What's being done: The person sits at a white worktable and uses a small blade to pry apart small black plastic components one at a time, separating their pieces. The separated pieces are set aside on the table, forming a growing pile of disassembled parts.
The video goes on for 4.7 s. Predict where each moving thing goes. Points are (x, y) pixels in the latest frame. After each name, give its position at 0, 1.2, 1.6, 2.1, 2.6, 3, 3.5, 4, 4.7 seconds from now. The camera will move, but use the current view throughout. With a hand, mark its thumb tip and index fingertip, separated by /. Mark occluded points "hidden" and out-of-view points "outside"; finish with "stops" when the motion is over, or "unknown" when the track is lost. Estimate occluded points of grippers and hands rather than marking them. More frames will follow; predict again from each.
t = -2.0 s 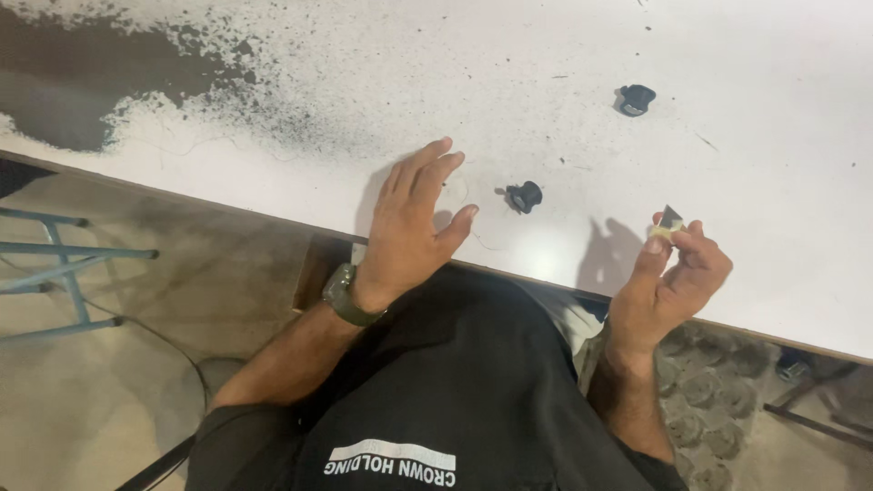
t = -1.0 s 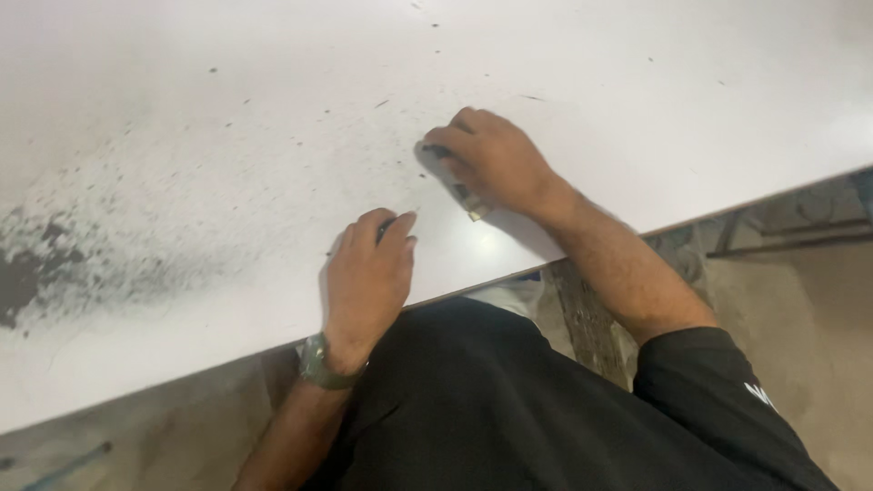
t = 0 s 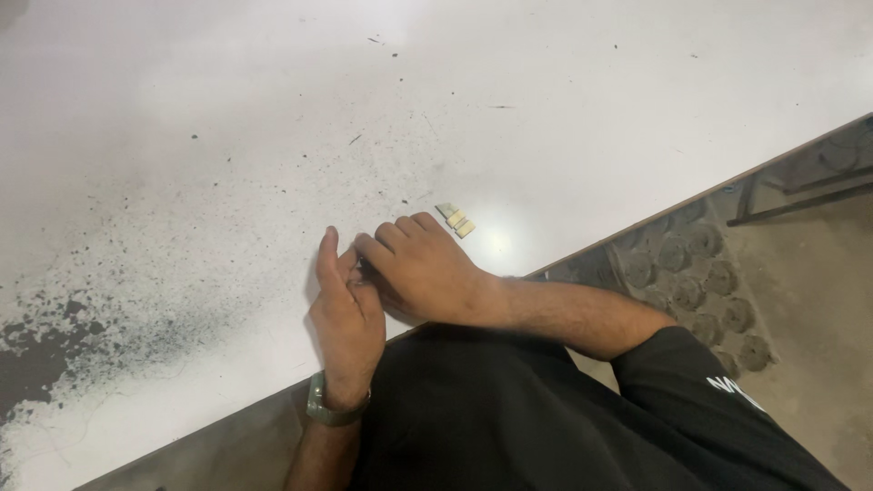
small blade with tape-wrapped handle: (456, 220) (456, 220) (456, 220) (449, 213) (459, 216) (483, 198) (311, 236) (352, 242) (376, 190)
left hand: (354, 277)/(324, 231) (392, 274)/(354, 233) (404, 285)/(391, 258) (382, 282)/(330, 241) (401, 403)/(368, 338) (184, 350)/(100, 338) (367, 367)/(317, 326) (333, 439)/(311, 405) (393, 361)/(386, 340)
right hand: (371, 282)/(364, 247) (652, 103)/(674, 88) (659, 116)/(673, 100) (455, 224)/(468, 198) (466, 226)/(473, 207) (491, 205)/(493, 189) (312, 238)/(303, 221) (369, 258)/(354, 223) (525, 261)/(525, 239)

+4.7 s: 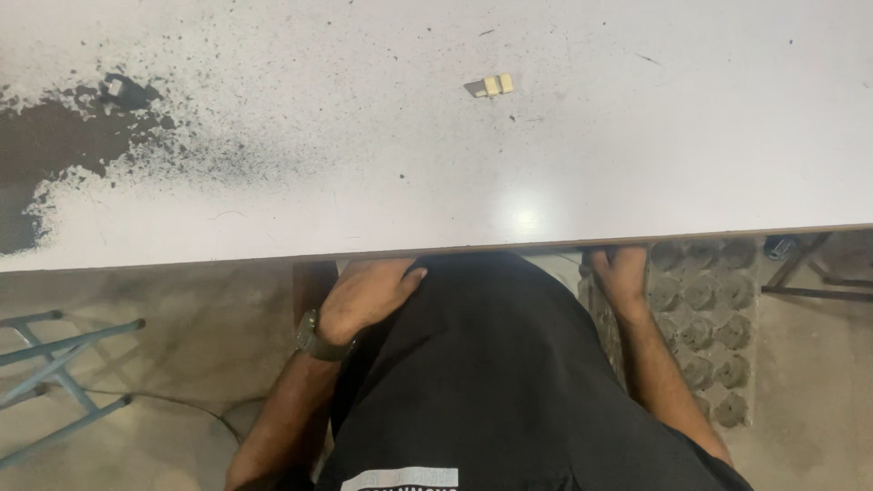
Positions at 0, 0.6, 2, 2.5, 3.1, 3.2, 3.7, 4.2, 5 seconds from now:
small blade with tape-wrapped handle: (490, 86) (490, 86) (490, 86) (490, 86) (490, 86) (490, 86) (498, 88) (540, 172) (550, 168)
dark blue cloth: hidden (595, 267) (557, 282) (570, 264) (607, 256) stops
small black plastic component: hidden hidden hidden hidden hidden hidden (119, 93) (478, 203) (496, 197)
left hand: (425, 272)/(422, 252) (550, 293)/(528, 287) (560, 326)/(565, 293) (526, 279)/(519, 264) (146, 50)/(95, 14) (90, 54)/(18, 8) (159, 76)/(149, 64) (486, 216)/(477, 192) (483, 207)/(493, 194)
right hand: (583, 232)/(592, 210) (640, 254)/(613, 264) (567, 285)/(538, 277) (588, 270)/(586, 271) (611, 298)/(591, 269) (589, 246)/(578, 226) (512, 95)/(509, 79) (549, 185)/(558, 173) (540, 206)/(539, 181)

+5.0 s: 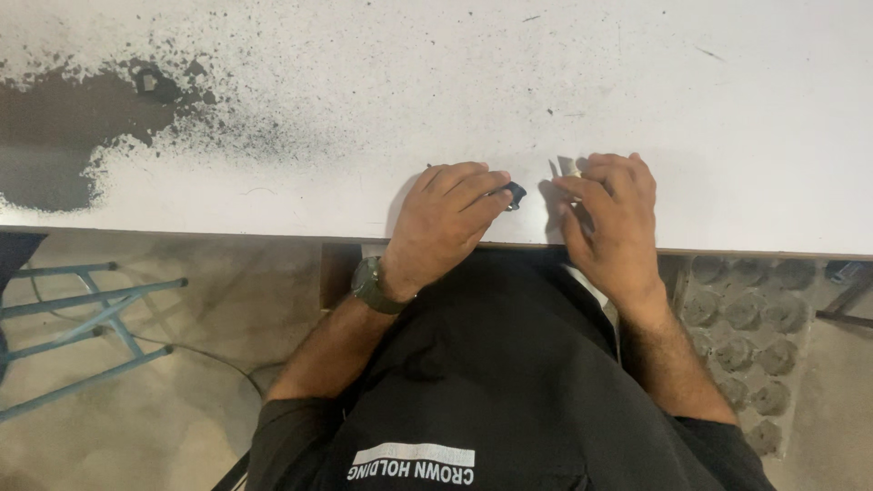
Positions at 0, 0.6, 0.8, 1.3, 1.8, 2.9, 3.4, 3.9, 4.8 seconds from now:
small blade with tape-wrapped handle: (569, 170) (556, 189) (547, 222) (530, 226) (527, 233) (521, 223) (520, 220) (536, 173) (538, 187)
left hand: (496, 206)/(506, 194) (497, 221)/(499, 209) (501, 222)/(501, 209) (503, 220)/(504, 206) (510, 226)/(511, 216) (500, 221)/(500, 207) (489, 218)/(489, 202) (486, 214)/(513, 168) (498, 233)/(502, 215)
right hand: (557, 208)/(558, 183) (526, 230)/(546, 204) (538, 231)/(557, 224) (525, 233)/(532, 227) (521, 233)/(529, 229) (527, 228)/(530, 231) (525, 227)/(527, 226) (512, 223)/(522, 186) (513, 230)/(530, 207)

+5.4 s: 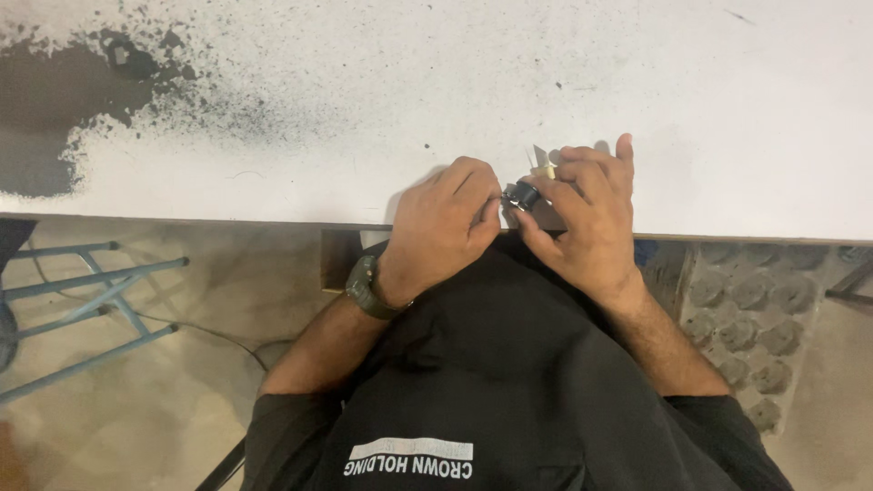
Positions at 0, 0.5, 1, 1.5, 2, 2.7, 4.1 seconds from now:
small blade with tape-wrapped handle: (543, 165) (551, 229) (549, 228) (544, 221) (675, 138) (611, 161) (542, 223)
small black plastic component: (521, 195) (530, 200) (529, 199) (528, 197) (674, 97) (703, 85) (703, 85)
small black plastic component: (130, 57) (130, 57) (130, 57) (130, 57) (291, 105) (504, 168) (526, 191)
left hand: (495, 202)/(491, 191) (510, 209)/(504, 201) (511, 208)/(502, 203) (506, 209)/(501, 200) (186, 77)/(130, 35) (513, 187)/(499, 159) (507, 206)/(505, 193)
right hand: (521, 213)/(530, 183) (542, 225)/(552, 218) (540, 225)/(549, 220) (539, 219)/(539, 219) (668, 149)/(682, 138) (606, 192)/(598, 174) (534, 226)/(548, 218)

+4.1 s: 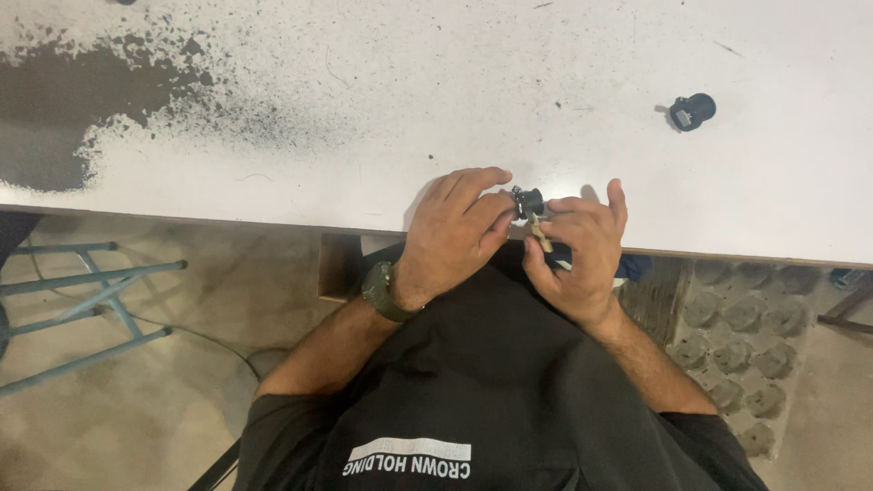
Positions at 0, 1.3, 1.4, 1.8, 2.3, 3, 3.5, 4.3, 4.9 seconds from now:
small blade with tape-wrapped handle: (540, 235) (541, 237) (542, 236) (545, 251) (543, 236) (541, 231) (577, 178) (549, 177) (550, 178)
left hand: (508, 217)/(506, 204) (515, 218)/(509, 207) (512, 218)/(507, 209) (512, 218)/(509, 206) (506, 220)/(507, 211) (499, 220)/(505, 204) (509, 214)/(504, 167) (515, 214)/(519, 198) (521, 217)/(521, 203)
right hand: (533, 238)/(546, 230) (535, 232)/(541, 227) (535, 232)/(542, 227) (537, 243)/(548, 240) (538, 232)/(545, 232) (537, 231)/(541, 228) (561, 214)/(569, 185) (528, 221)/(539, 191) (526, 225)/(540, 195)

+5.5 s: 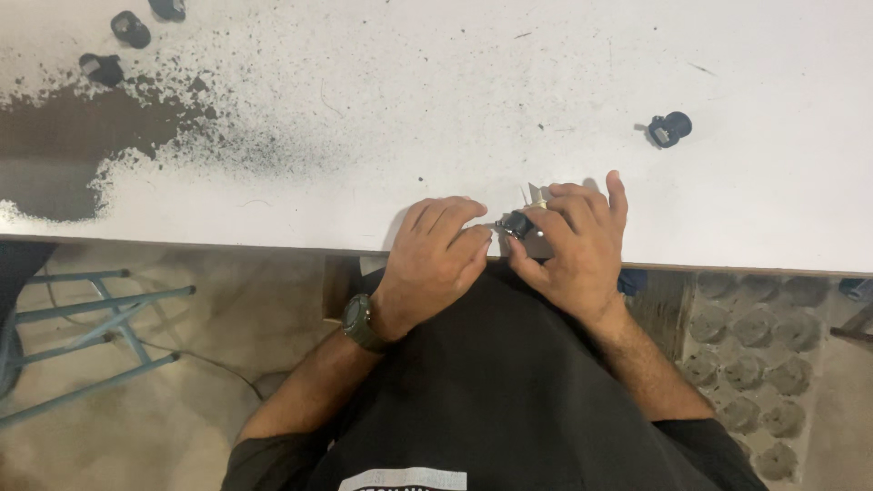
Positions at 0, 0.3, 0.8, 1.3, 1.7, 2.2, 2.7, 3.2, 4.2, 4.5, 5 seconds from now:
small blade with tape-wrapped handle: (536, 199) (536, 199) (537, 199) (537, 199) (534, 203) (537, 196) (526, 243) (533, 251) (529, 256) (565, 204) (509, 224)
small black plastic component: (514, 224) (514, 223) (514, 224) (512, 223) (510, 229) (509, 223) (518, 217) (521, 220) (584, 131) stops
left hand: (485, 244)/(485, 228) (503, 256)/(492, 202) (488, 241)/(500, 208) (499, 243)/(501, 225) (497, 225)/(495, 216) (485, 230)/(479, 221) (496, 226)/(487, 219) (502, 229)/(489, 224) (489, 219)/(486, 210) (371, 169)/(367, 164) unknown
right hand: (514, 240)/(527, 212) (513, 239)/(526, 214) (512, 240)/(528, 215) (512, 242)/(527, 216) (511, 243)/(524, 222) (513, 239)/(526, 212) (520, 243)/(533, 233) (527, 243)/(533, 240) (533, 249)/(541, 252) (558, 217)/(571, 212) (515, 232)/(523, 226)

